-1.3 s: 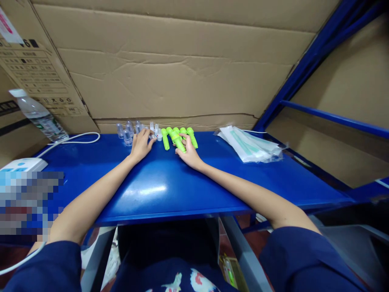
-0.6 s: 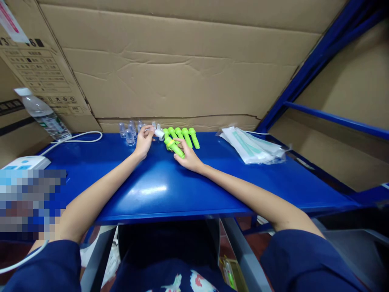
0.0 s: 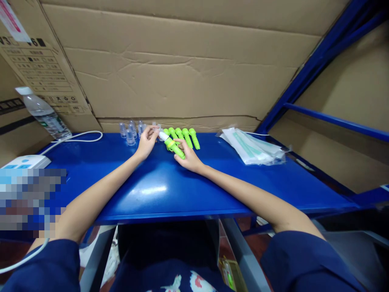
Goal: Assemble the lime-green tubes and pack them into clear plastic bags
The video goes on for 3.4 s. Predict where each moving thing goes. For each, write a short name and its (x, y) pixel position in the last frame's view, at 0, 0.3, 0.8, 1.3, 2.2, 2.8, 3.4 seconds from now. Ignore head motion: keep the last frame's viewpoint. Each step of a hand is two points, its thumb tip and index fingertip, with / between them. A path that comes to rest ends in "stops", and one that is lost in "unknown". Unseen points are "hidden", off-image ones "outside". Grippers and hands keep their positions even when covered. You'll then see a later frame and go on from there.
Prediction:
lime-green tube: (175, 148) (175, 149) (176, 148) (178, 153) (178, 158) (182, 156) (209, 142)
small white translucent insert: (162, 135) (164, 138) (165, 136) (165, 136) (167, 138) (173, 134) (203, 127)
left hand: (160, 129)/(159, 128) (163, 132)/(161, 130) (166, 136)/(166, 130) (170, 140)/(166, 128) (172, 142)/(168, 129) (170, 140)/(169, 130) (162, 140)/(165, 134)
right hand: (175, 155)/(172, 141) (175, 156)/(172, 141) (176, 156)/(173, 140) (174, 152)/(172, 139) (173, 153)/(169, 138) (176, 148)/(174, 137) (204, 136)/(205, 128)

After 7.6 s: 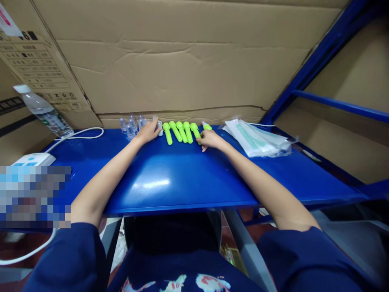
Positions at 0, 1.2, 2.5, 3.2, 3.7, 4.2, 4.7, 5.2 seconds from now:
lime-green tube: (196, 133) (180, 139) (178, 142) (173, 151) (176, 149) (179, 151) (180, 153) (189, 147)
small white translucent insert: (160, 130) (162, 129) (161, 130) (162, 130) (170, 126) (178, 126) stops
left hand: (161, 129)/(162, 121) (159, 124)/(156, 126) (157, 124)/(157, 127) (162, 125)/(161, 122) (171, 133)/(170, 121) (177, 140)/(178, 127) (178, 143)/(179, 130) (174, 142)/(177, 127)
right hand: (197, 140)/(198, 144) (188, 148)/(184, 140) (183, 151)/(184, 148) (172, 168)/(182, 163) (172, 164)/(176, 151) (173, 167)/(182, 134) (175, 160)/(177, 134) (186, 151)/(183, 130)

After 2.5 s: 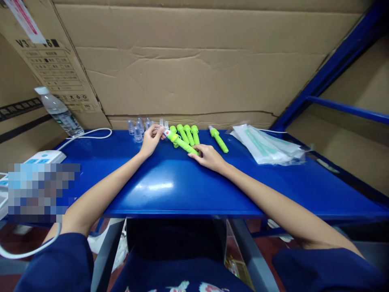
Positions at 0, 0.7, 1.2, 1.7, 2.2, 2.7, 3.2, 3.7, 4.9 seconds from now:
lime-green tube: (184, 145) (179, 154) (182, 152) (185, 154) (186, 156) (196, 151) (208, 144) (208, 145) (211, 143)
small white translucent insert: (167, 132) (169, 133) (177, 129) (185, 129) (187, 131) (185, 129) (204, 129) stops
left hand: (164, 126)/(163, 129) (169, 128)/(168, 124) (177, 136)/(176, 124) (184, 143)/(185, 130) (184, 146)/(186, 134) (180, 145)/(183, 130) (174, 144)/(179, 130) (175, 145)/(181, 139) (177, 146)/(181, 145)
right hand: (189, 154)/(190, 152) (178, 171)/(188, 167) (177, 168)/(181, 154) (178, 170)/(189, 137) (181, 164)/(184, 138) (192, 155)/(189, 134) (204, 145)/(206, 130) (204, 145)/(207, 135) (213, 149)/(213, 146)

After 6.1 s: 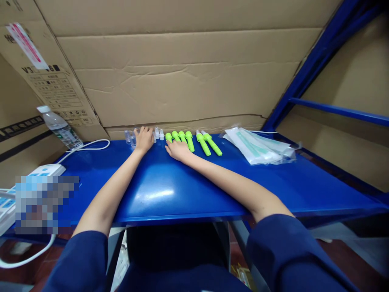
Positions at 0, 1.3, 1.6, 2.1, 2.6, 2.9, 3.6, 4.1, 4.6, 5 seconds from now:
lime-green tube: (170, 140) (170, 140) (170, 140) (170, 140) (170, 140) (170, 140) (170, 142) (170, 152) (174, 152) (175, 150)
left hand: (152, 134)/(154, 133) (166, 139)/(165, 136) (165, 139)/(164, 138) (165, 140)/(164, 139) (165, 140)/(164, 139) (165, 140)/(164, 138) (165, 140)/(164, 138) (163, 141)/(161, 139) (162, 144)/(159, 143) (157, 138)/(154, 137)
right hand: (166, 147)/(168, 145) (168, 147)/(168, 147) (169, 149)/(170, 149) (169, 149)/(168, 148) (166, 151)/(167, 147) (166, 150)/(166, 143) (166, 150)/(167, 140) (170, 157)/(172, 146) (174, 157)/(178, 154) (178, 155)/(180, 153)

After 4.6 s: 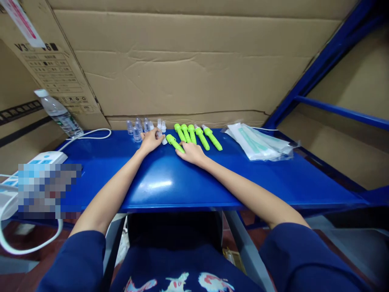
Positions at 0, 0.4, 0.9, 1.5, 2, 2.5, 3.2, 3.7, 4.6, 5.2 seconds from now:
lime-green tube: (176, 144) (177, 142) (174, 145) (174, 144) (175, 144) (178, 145) (179, 144) (180, 145) (178, 146) (201, 133)
small white translucent insert: (163, 140) (161, 133) (160, 134) (162, 132) (163, 132) (166, 132) (169, 126) (171, 124) (172, 125) (194, 116)
left hand: (164, 136)/(162, 135) (159, 129)/(156, 129) (160, 129)/(157, 129) (162, 129)/(160, 128) (165, 133)/(164, 128) (167, 128)/(163, 126) (172, 127)/(172, 131) (173, 126)/(175, 129) (174, 129)/(174, 131) (174, 136)/(176, 136)
right hand: (176, 150)/(180, 147) (180, 148)/(182, 146) (180, 150)/(180, 147) (179, 152)/(180, 148) (179, 152)/(179, 148) (178, 156)/(182, 150) (176, 153)/(181, 151) (175, 150)/(176, 152) (173, 144)/(176, 133) (194, 126)/(196, 118)

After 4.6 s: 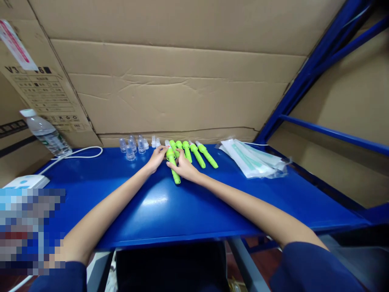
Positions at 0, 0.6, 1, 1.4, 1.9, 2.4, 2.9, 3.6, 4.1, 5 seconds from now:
lime-green tube: (173, 165) (196, 152) (218, 156) stops
lime-green tube: (187, 152) (187, 152) (187, 152) (187, 152) (187, 152) (187, 152) (187, 152) (189, 159) (189, 158) (177, 153)
small white translucent insert: (167, 144) (189, 134) (208, 142) stops
left hand: (169, 147)/(169, 149) (169, 154)/(171, 154) (175, 165)/(180, 165) (176, 169)/(179, 168) (175, 169)/(179, 169) (174, 168)/(178, 168) (158, 139)/(158, 136) (162, 141)/(160, 138) (161, 135)/(156, 140) (159, 129)/(155, 135)
right hand: (168, 163)/(171, 151) (189, 144)/(191, 136) (209, 150)/(209, 143) (207, 148)/(207, 144) (183, 137)/(183, 137) (172, 143)/(173, 140) (187, 144)/(185, 142) (182, 145)/(182, 144) (186, 150)/(186, 146) (170, 150)/(172, 142)

